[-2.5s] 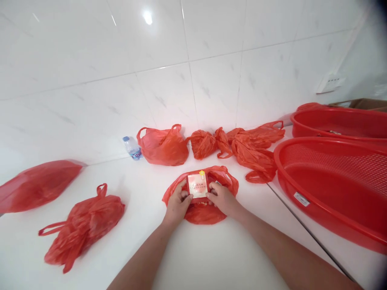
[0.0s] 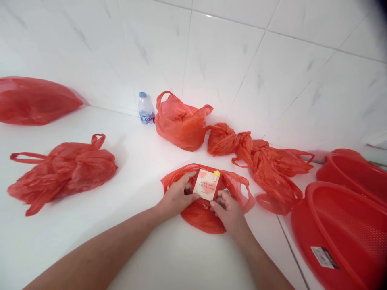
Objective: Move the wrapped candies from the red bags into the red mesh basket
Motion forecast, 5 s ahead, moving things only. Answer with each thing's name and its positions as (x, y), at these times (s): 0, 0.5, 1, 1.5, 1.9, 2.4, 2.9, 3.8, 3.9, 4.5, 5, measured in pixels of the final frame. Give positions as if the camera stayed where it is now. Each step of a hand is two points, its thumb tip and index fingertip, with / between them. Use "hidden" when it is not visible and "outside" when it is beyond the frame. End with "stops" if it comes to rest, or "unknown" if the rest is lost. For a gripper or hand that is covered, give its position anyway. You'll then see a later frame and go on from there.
right hand: (211, 201)/(210, 199) (207, 210)/(211, 213) (198, 235)/(207, 242) (215, 204)/(216, 206) (214, 202)/(213, 203) (213, 203)/(213, 209) stops

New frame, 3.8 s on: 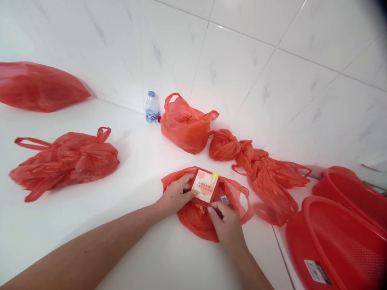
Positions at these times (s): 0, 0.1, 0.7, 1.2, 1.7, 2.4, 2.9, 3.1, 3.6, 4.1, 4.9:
left hand: (198, 192)/(200, 177) (198, 191)/(200, 177) (197, 192)/(200, 177) (194, 193)/(200, 177) (193, 194)/(199, 177) stops

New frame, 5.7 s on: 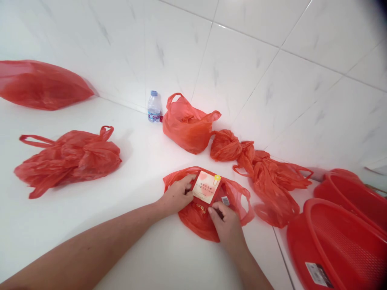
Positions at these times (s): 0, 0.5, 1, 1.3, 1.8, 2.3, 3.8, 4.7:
small cream and red packet with yellow clip: (206, 187) (206, 187) (206, 187) (206, 187) (205, 187) (205, 187) (211, 195) (211, 196)
left hand: (191, 195)/(201, 177) (192, 194)/(201, 177) (195, 192)/(201, 178) (197, 192)/(201, 180) (195, 193)/(201, 179) (194, 193)/(202, 179) (200, 201)/(207, 183) (201, 202)/(206, 185)
right hand: (210, 209)/(213, 217) (210, 209)/(213, 217) (210, 209)/(213, 217) (210, 209)/(212, 217) (209, 209)/(212, 217) (210, 208)/(210, 212) (212, 208)/(208, 204) (212, 208)/(207, 201)

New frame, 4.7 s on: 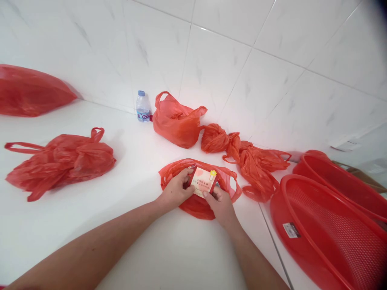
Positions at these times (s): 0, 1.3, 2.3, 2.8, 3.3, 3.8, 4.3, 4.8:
left hand: (195, 187)/(198, 173) (198, 186)/(198, 179) (189, 178)/(191, 168) (186, 176)/(189, 173) (188, 176)/(188, 175) (188, 180)/(190, 167) (189, 180)/(191, 167) (192, 182)/(192, 164)
right hand: (204, 191)/(200, 187) (202, 193)/(199, 189) (210, 189)/(210, 192) (215, 185)/(219, 195) (213, 186)/(213, 192) (210, 186)/(209, 189) (208, 188)/(208, 192) (207, 189)/(206, 193)

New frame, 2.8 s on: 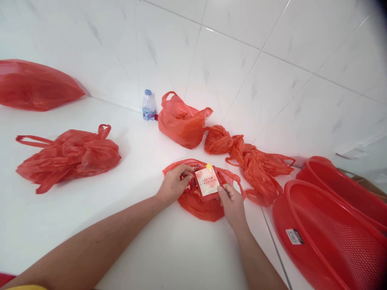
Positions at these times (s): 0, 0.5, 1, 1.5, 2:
left hand: (190, 176)/(193, 174) (192, 176)/(192, 175) (192, 180)/(195, 168) (192, 180)/(195, 167) (196, 182)/(196, 164)
right hand: (219, 186)/(222, 197) (217, 187)/(217, 193) (214, 188)/(212, 190) (212, 189)/(211, 193) (210, 190)/(209, 195)

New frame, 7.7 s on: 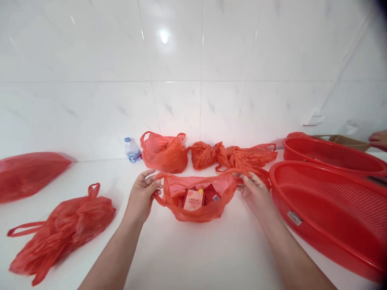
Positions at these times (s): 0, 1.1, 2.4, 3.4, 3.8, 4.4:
red plastic bag holding packets: (197, 201) (202, 201) (197, 233) (199, 231) (200, 231) (203, 232)
left hand: (163, 179)/(155, 171) (192, 203)/(191, 187) (204, 208)/(203, 205) (194, 200)/(195, 206) (196, 200)/(193, 208) (203, 214)/(199, 215)
right hand: (243, 177)/(242, 178) (225, 189)/(223, 182) (195, 214)/(198, 211) (209, 200)/(203, 201) (208, 207)/(206, 198) (213, 206)/(205, 199)

